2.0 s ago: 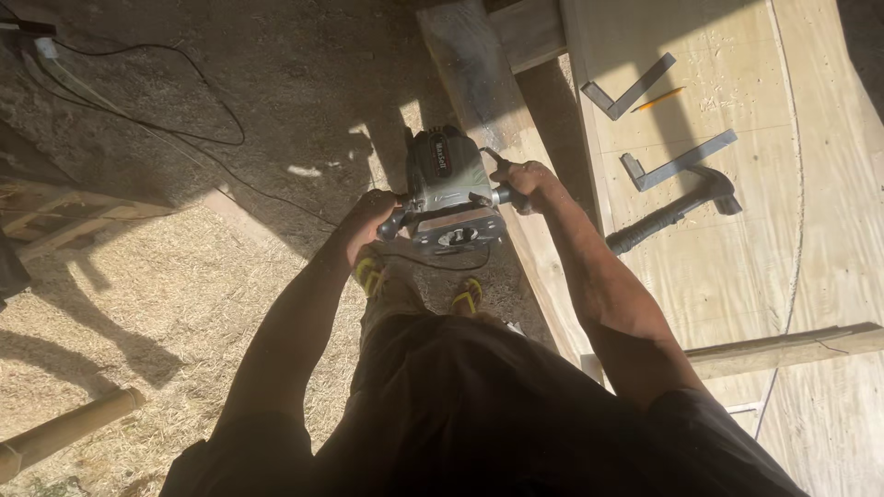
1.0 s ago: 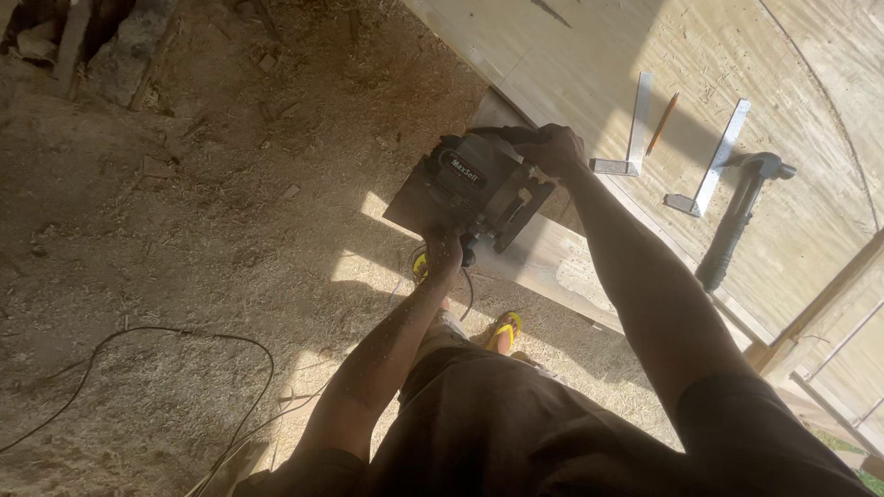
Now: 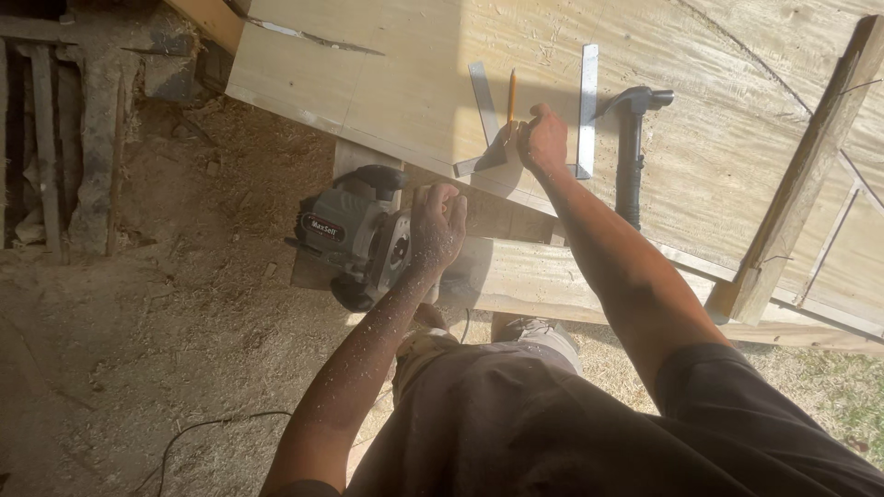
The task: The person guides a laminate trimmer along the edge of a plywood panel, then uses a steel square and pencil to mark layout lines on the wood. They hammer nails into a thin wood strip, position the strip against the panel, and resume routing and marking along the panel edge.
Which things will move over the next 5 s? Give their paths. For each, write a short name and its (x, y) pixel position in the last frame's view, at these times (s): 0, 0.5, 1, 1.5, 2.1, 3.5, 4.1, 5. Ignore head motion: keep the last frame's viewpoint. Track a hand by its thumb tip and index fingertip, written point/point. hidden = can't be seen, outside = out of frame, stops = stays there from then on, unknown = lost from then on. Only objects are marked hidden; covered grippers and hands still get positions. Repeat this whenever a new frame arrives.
short steel try square: (488, 121) (481, 132) (501, 132) (515, 143) (650, 250) (646, 240) stops
long steel try square: (587, 119) (587, 119) (582, 129) (537, 104) stops
orange pencil: (511, 97) (526, 121) (600, 184) (555, 155) (718, 271) (679, 275) (670, 273) (725, 264)
claw hammer: (630, 152) (630, 152) (621, 156) (546, 142) stops
left hand: (464, 200)/(455, 191) (480, 162)/(452, 156) (488, 165)/(469, 150) (483, 178)/(492, 145) (613, 254)/(633, 240) (629, 233)/(608, 188) stops
right hand: (521, 118)/(530, 103) (531, 134)/(535, 121) (591, 197)/(609, 193) (539, 162)/(550, 157) (687, 260)/(683, 261) (666, 282)/(690, 263) (657, 286)/(688, 258) (706, 255)/(684, 267)

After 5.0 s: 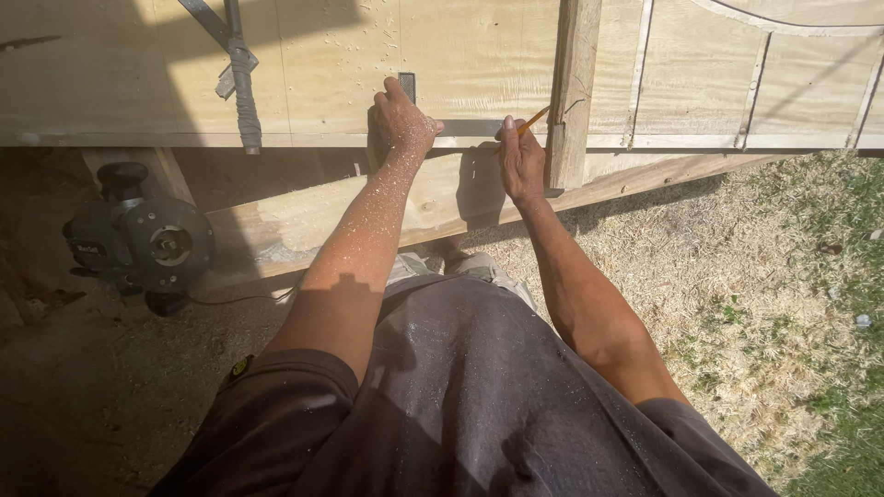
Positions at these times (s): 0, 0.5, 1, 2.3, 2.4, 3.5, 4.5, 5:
short steel try square: (456, 128) (461, 128) (464, 128) (464, 130) (464, 131) (474, 114) stops
orange pencil: (529, 121) (506, 145) (510, 148) (513, 149) (523, 146) (501, 141) stops
left hand: (441, 125)/(392, 78) (449, 124)/(403, 82) (449, 125)/(412, 89) (450, 127)/(408, 90) (443, 118)/(404, 91) (437, 172)/(483, 106) stops
right hand: (509, 118)/(500, 140) (480, 136)/(485, 136) (483, 140)/(490, 138) (488, 139)/(493, 142) (489, 143)/(488, 150) (473, 143)/(471, 149) stops

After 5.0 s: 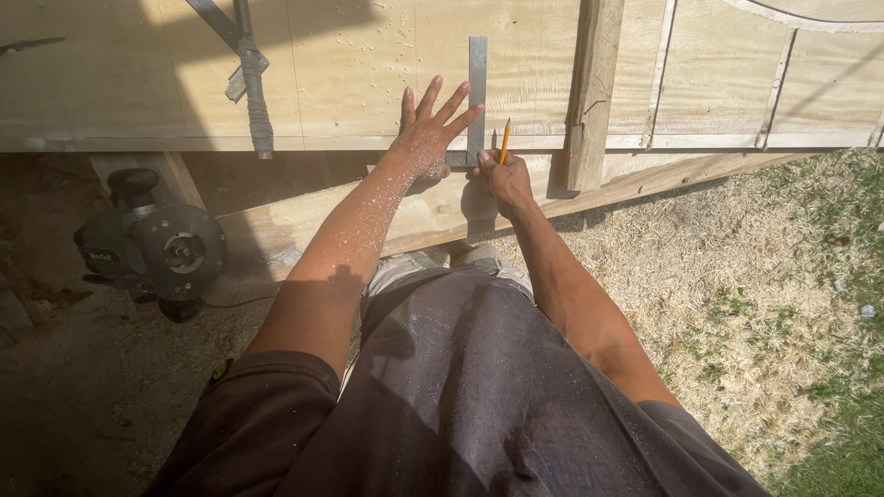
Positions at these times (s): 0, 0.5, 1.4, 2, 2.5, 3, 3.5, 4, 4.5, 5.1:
short steel try square: (477, 116) (475, 115) (476, 112) (473, 100) (473, 104) (472, 112) (471, 112) (330, 58) (316, 13) (316, 53)
orange pencil: (504, 142) (502, 154) (498, 175) (504, 89) (499, 72) (494, 172) (506, 155) (384, 86) (294, 35) (287, 52)
claw hammer: (251, 65) (251, 65) (251, 65) (251, 65) (251, 65) (251, 65) (251, 65) (251, 65) (239, 28) (403, 50)
left hand: (441, 177)/(482, 108) (438, 163)/(479, 109) (437, 164)/(476, 106) (436, 155)/(471, 99) (439, 161)/(468, 106) (440, 164)/(472, 99) (443, 155)/(448, 144) (323, 108)/(325, 89) (293, 117)/(264, 105) (390, 110)/(388, 115)
right hand: (478, 146)/(474, 152) (501, 148)/(503, 154) (489, 169)/(489, 141) (491, 76)/(497, 49) (485, 59)/(487, 36) (489, 176)/(484, 158) (492, 176)/(508, 179) (381, 125)/(397, 116) (299, 58)/(323, 38) (387, 115)/(381, 87)

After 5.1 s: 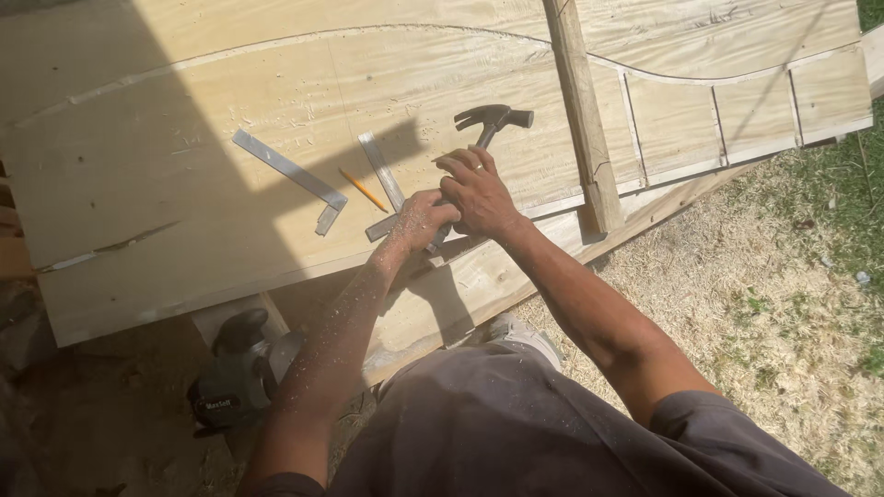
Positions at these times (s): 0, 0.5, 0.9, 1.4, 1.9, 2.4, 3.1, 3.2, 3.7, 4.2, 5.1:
claw hammer: (472, 163) (704, 171) (718, 173) (678, 185) (695, 177) (571, 235) outside outside outside outside outside
long wood strip with nails: (577, 90) (565, 81) (565, 92) (557, 84) (551, 89) (437, 199) outside outside outside outside outside
left hand: (454, 209)/(447, 215) (578, 210)/(567, 215) (570, 166)/(567, 180) (576, 166)/(574, 191) (579, 169)/(561, 181) (497, 305)/(493, 284) outside outside outside outside outside
right hand: (454, 213)/(451, 193) (675, 132)/(674, 148) (684, 136)/(681, 167) (642, 157)/(640, 174) (655, 146)/(657, 171) (547, 245)/(522, 211) outside outside outside outside outside

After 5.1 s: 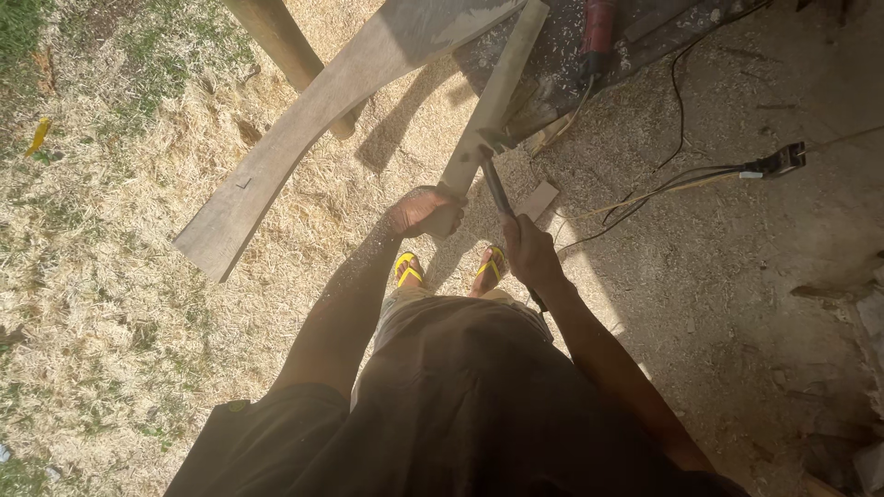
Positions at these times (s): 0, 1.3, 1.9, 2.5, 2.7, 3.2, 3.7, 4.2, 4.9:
claw hammer: (506, 213) (537, 89) (508, 159) (619, 449) outside outside outside outside outside
long wood strip with nails: (488, 115) (450, 165) (448, 161) (587, 257) (683, 446) outside outside outside outside
left hand: (465, 201)/(469, 208) (400, 264)/(411, 270) (400, 241)/(418, 243) (455, 337)/(468, 319) (526, 430)/(550, 418) outside outside stops
right hand: (508, 219)/(511, 228) (537, 83)/(530, 108) (508, 163)/(503, 191) (606, 455)/(608, 452) outside outside outside outside outside

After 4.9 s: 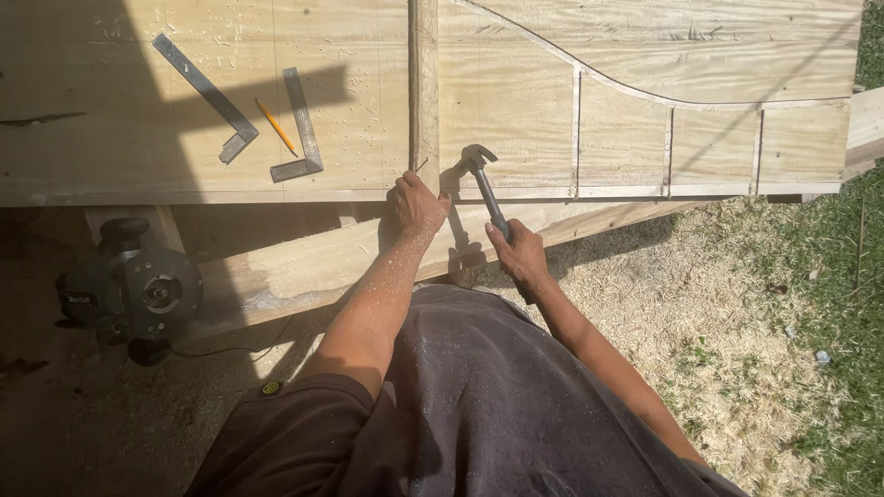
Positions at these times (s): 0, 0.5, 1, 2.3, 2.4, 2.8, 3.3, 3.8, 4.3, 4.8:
long wood strip with nails: (425, 86) (425, 88) (425, 94) (425, 100) stops

